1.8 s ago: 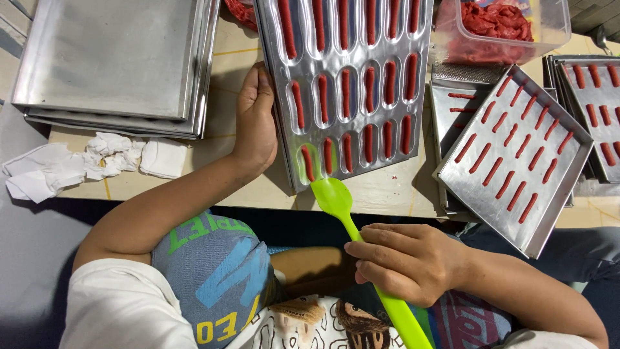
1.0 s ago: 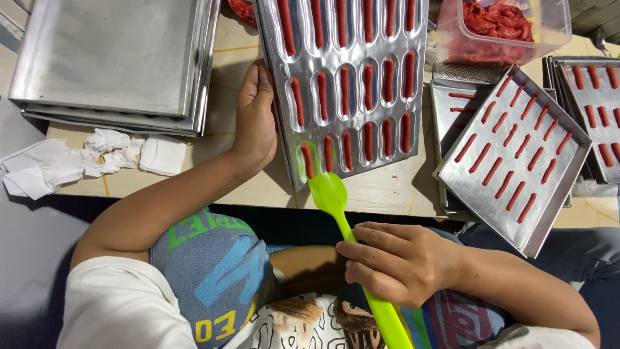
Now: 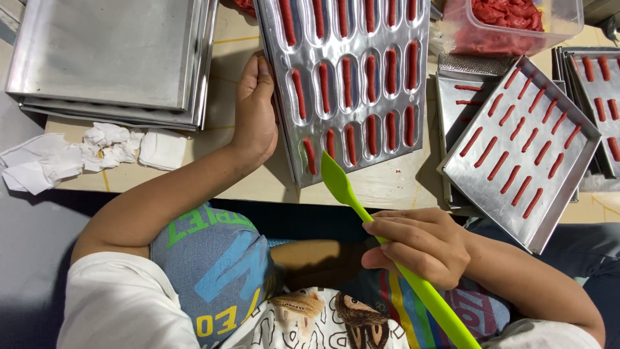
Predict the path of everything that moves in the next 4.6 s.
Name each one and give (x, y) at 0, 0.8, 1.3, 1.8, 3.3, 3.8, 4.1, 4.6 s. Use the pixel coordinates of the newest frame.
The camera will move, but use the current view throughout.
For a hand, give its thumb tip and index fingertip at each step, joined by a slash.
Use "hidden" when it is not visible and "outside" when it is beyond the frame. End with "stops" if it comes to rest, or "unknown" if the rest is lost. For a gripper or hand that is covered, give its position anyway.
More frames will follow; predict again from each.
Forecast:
lime green spatula: (389, 248) (386, 247) (385, 235) (396, 227) (423, 203) (423, 203) (414, 206) (412, 211)
right hand: (362, 263)/(385, 246) (355, 254)/(374, 241) (355, 247)/(375, 234) (376, 239)/(389, 225) (401, 199)/(412, 198) (404, 198)/(412, 198) (393, 204)/(402, 203) (401, 221)/(402, 207)

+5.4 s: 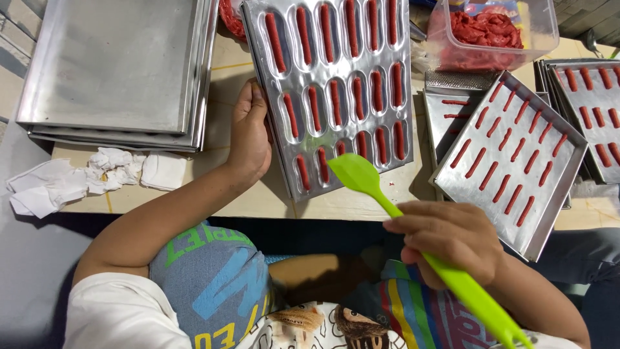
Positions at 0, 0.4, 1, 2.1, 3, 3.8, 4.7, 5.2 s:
lime green spatula: (421, 244) (407, 261) (395, 253) (419, 228) (426, 209) (446, 235) (426, 236) (422, 231)
left hand: (258, 88)/(273, 86) (258, 88)/(272, 89) (258, 88)/(273, 85) (253, 86)/(264, 76) (254, 86)/(264, 77) (256, 87)/(271, 88) stops
right hand: (404, 253)/(410, 243) (385, 274)/(394, 257) (376, 262)/(382, 246) (399, 232)/(410, 231) (412, 205)/(417, 211) (427, 237)/(436, 236) (407, 239)/(416, 234) (403, 234)/(412, 230)

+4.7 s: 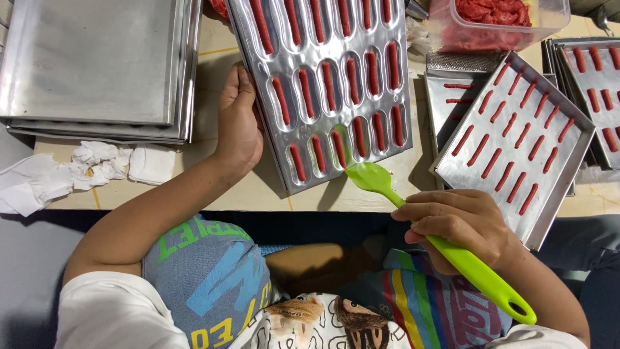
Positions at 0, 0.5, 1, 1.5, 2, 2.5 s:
lime green spatula: (426, 231) (423, 225) (421, 226) (424, 229) (446, 214) (428, 210)
left hand: (245, 72)/(261, 71) (245, 73)/(261, 72) (241, 74)/(249, 59) (241, 74)/(249, 60) (244, 72)/(259, 78) (244, 72)/(259, 78)
right hand: (407, 234)/(416, 228) (403, 228)/(412, 224) (401, 234)/(405, 230) (405, 237)/(410, 233) (418, 210)/(443, 209) (402, 210)/(421, 209)

